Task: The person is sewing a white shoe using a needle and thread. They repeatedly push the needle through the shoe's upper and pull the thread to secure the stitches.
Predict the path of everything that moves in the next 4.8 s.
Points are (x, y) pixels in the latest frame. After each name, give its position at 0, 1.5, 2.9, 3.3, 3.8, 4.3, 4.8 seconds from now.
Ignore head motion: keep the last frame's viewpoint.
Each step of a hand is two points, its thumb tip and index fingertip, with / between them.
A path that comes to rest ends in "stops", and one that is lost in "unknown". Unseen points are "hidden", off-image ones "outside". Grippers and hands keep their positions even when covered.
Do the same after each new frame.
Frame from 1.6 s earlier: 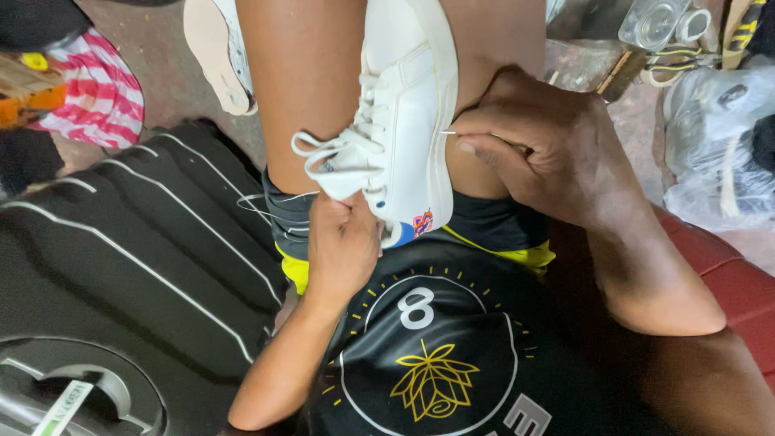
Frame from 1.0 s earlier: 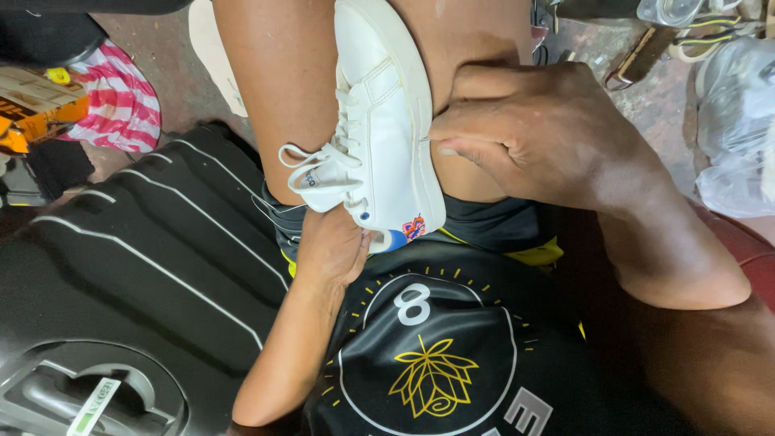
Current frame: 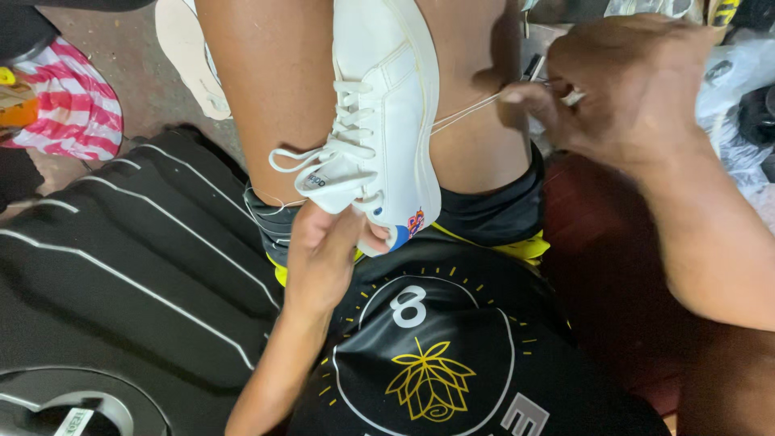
white sneaker: (385, 127) (391, 95) (389, 129) (394, 134) (381, 130) (383, 124) (376, 111)
wooden-handled stitching needle (awl): (564, 92) (561, 113) (464, 134) (456, 138) (510, 168) (510, 136) (434, 129)
white sewing thread: (466, 113) (478, 126) (273, 223) (296, 213) (457, 110) (454, 138) (478, 37)
left hand: (362, 214)/(371, 187) (468, 188)/(427, 62) (241, 254)/(251, 279) (285, 243)/(283, 245) (368, 188)/(369, 185) (375, 195)/(377, 175) (392, 192)/(385, 159)
right hand: (502, 103)/(567, 96) (515, 99)/(526, 92) (392, 169)/(436, 70) (396, 173)/(435, 67) (454, 205)/(481, 76) (462, 140)/(486, 146) (387, 121)/(415, 131)

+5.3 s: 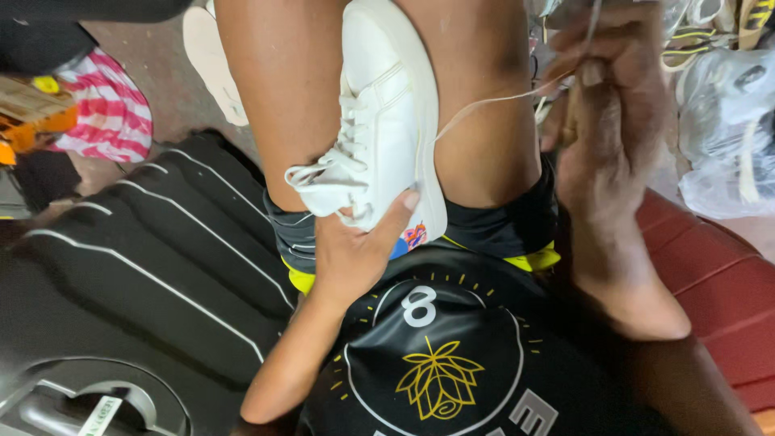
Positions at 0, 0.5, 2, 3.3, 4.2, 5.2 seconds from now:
white sneaker: (385, 131) (374, 152) (395, 145) (389, 140) (394, 140) (381, 110)
wooden-handled stitching needle (awl): (567, 85) (429, 156) (463, 154) (435, 149) (437, 146) (534, 170)
white sewing thread: (496, 101) (486, 120) (264, 219) (283, 203) (287, 203) (469, 119)
left hand: (411, 208)/(399, 173) (381, 207)/(374, 161) (227, 241)/(211, 236) (367, 202)/(374, 186) (374, 202)/(379, 187) (458, 168)/(455, 150)
right hand: (596, 75)/(559, 68) (461, 172)/(445, 148) (437, 148)/(447, 144) (445, 161)/(455, 146) (435, 162)/(460, 139) (475, 193)/(513, 157)

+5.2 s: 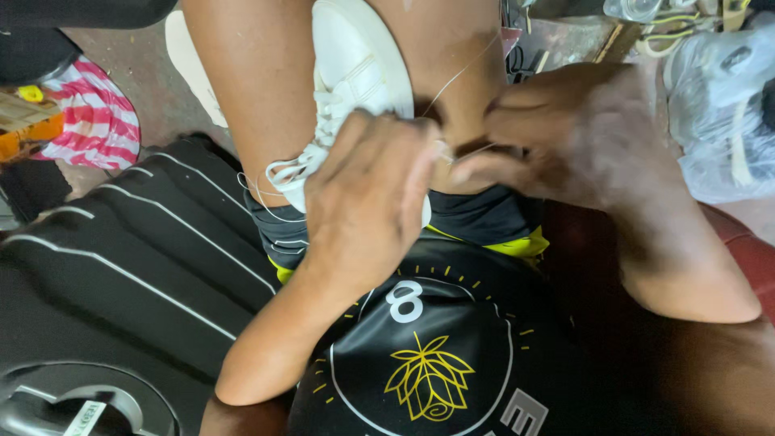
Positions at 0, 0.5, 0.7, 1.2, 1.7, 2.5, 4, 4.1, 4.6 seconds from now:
white sneaker: (357, 91) (356, 100) (355, 95) (347, 97) (375, 141) (379, 141) (385, 123) (380, 125) (378, 119)
wooden-handled stitching needle (awl): (515, 149) (512, 153) (424, 138) (465, 122) (512, 103) (473, 106) (497, 128) (462, 126) (494, 105)
white sewing thread: (446, 97) (441, 166) (406, 151) (431, 102) (457, 118) (440, 119) (443, 107) (500, 71) (486, 30)
left hand: (435, 145)/(430, 125) (421, 174)/(417, 88) (444, 181)/(406, 58) (441, 174)/(368, 51) (296, 216)/(260, 162) (315, 200)/(287, 192) (370, 185)/(371, 168) (363, 186)/(364, 172) (383, 182)/(380, 163)
right hand: (457, 175)/(494, 137) (462, 176)/(479, 162) (432, 147)/(447, 139) (499, 140)/(509, 109) (508, 112)/(503, 58) (423, 128)/(451, 54) (437, 174)/(465, 77) (421, 155)/(451, 100) (411, 111)/(431, 126)

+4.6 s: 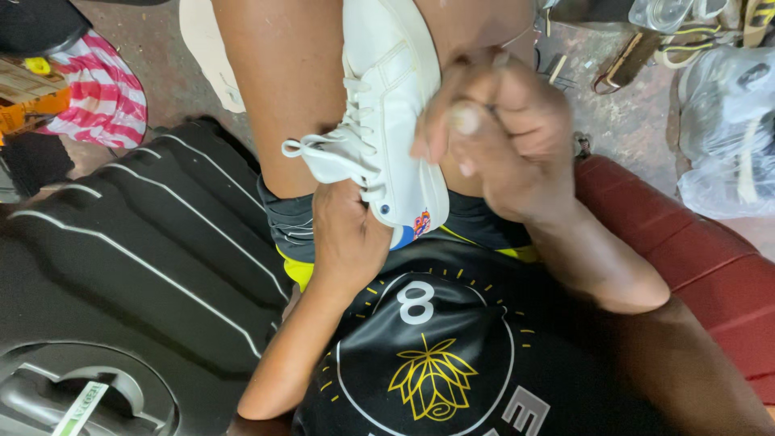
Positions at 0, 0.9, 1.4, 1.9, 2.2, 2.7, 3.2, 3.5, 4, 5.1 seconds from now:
white sneaker: (390, 121) (389, 115) (379, 148) (384, 133) (390, 130) (389, 125) (390, 136) stops
wooden-handled stitching needle (awl): (515, 115) (601, 67) (430, 146) (425, 133) (427, 121) (418, 123) (485, 128) (486, 119) (432, 136) (431, 138)
white sewing thread: (515, 39) (490, 105) (494, 110) (489, 97) (484, 92) (362, 167) (289, 213) (315, 212) (256, 223) (283, 226)
left hand: (393, 187)/(390, 167) (413, 217)/(405, 187) (383, 202)/(381, 161) (398, 198)/(397, 165) (406, 195)/(406, 175) (405, 203)/(404, 184) (221, 242)/(197, 229) (305, 220)/(293, 220) (361, 202)/(380, 207) (380, 195)/(386, 161)
right hand: (430, 121)/(449, 136) (624, 21)/(570, 39) (469, 159)/(446, 134) (472, 155)/(437, 121) (473, 135)/(445, 121) (428, 120)/(447, 118) (453, 127)/(461, 124) (456, 123)/(459, 115) (445, 147)/(440, 131) (456, 138)/(449, 134)

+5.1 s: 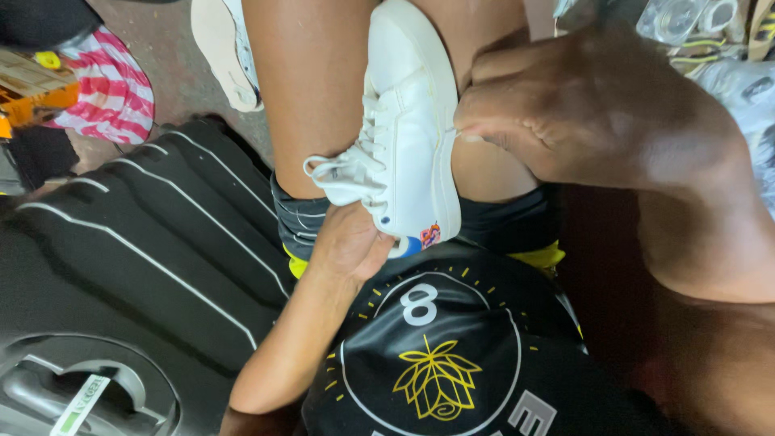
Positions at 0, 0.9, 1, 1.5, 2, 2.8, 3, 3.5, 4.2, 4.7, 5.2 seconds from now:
white sneaker: (409, 133) (405, 130) (403, 130) (406, 94) (407, 82) (410, 80) (410, 83) (405, 82) (405, 83) (402, 107) (407, 147)
wooden-handled stitching needle (awl): (454, 130) (529, 109) (549, 88) (577, 148) (558, 119) (519, 140) (532, 134) (502, 139) (457, 147) (506, 129) (569, 106)
white sewing thread: (297, 216) (486, 111) (472, 114) (494, 123) (499, 119) (501, 114) (501, 115) (480, 120) (449, 148) (467, 97) (501, 117)
left hand: (395, 188)/(401, 155) (383, 191)/(388, 187) (374, 206)/(387, 194) (471, 178)/(463, 148) (481, 150)/(475, 132) (480, 160)/(484, 133) (491, 163)/(492, 131) (444, 148)/(437, 138) (490, 189)/(474, 56) (493, 189)/(427, 39) (300, 217)/(282, 175)
right hand: (479, 130)/(472, 126) (486, 124)/(565, 105) (513, 114)/(580, 94) (505, 163)/(587, 149) (503, 143)/(576, 131) (485, 163)/(543, 139) (498, 157)/(551, 137) (462, 189)/(508, 133) (476, 158)/(490, 139) (615, 108)/(609, 88) (588, 104)/(565, 57)

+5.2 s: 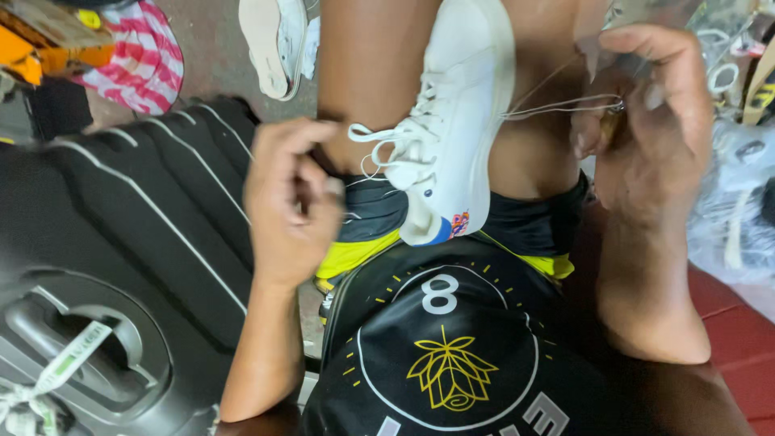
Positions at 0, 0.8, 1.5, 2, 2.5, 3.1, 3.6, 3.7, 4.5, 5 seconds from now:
white sneaker: (455, 127) (451, 116) (452, 114) (440, 117) (449, 113) (452, 123) (433, 134) (431, 137) (453, 121) (453, 114)
wooden-handled stitching needle (awl): (618, 104) (539, 107) (536, 115) (531, 120) (562, 82) (538, 102) (522, 117) (513, 117) (517, 95) hidden
white sewing thread: (551, 109) (370, 178) (515, 82) (585, 45) (587, 5) (576, 2) (576, 65) (577, 68) (579, 50) (591, 31)
left hand: (338, 180)/(332, 134) (341, 193)/(319, 217) (418, 186)/(411, 179) (408, 169)/(408, 179) (437, 173)/(442, 162) (415, 202)/(438, 154) (434, 185)/(434, 155) (433, 187)/(433, 156) (460, 179)/(461, 152) (460, 187)/(464, 165)
right hand: (640, 100)/(618, 62) (460, 137)/(526, 48) (476, 149)/(538, 44) (478, 144)/(530, 71) (524, 82)/(519, 102) (542, 52)/(537, 78) (555, 139)/(550, 109) (539, 144)/(536, 108) (567, 139)/(537, 89) (521, 104)/(528, 98)

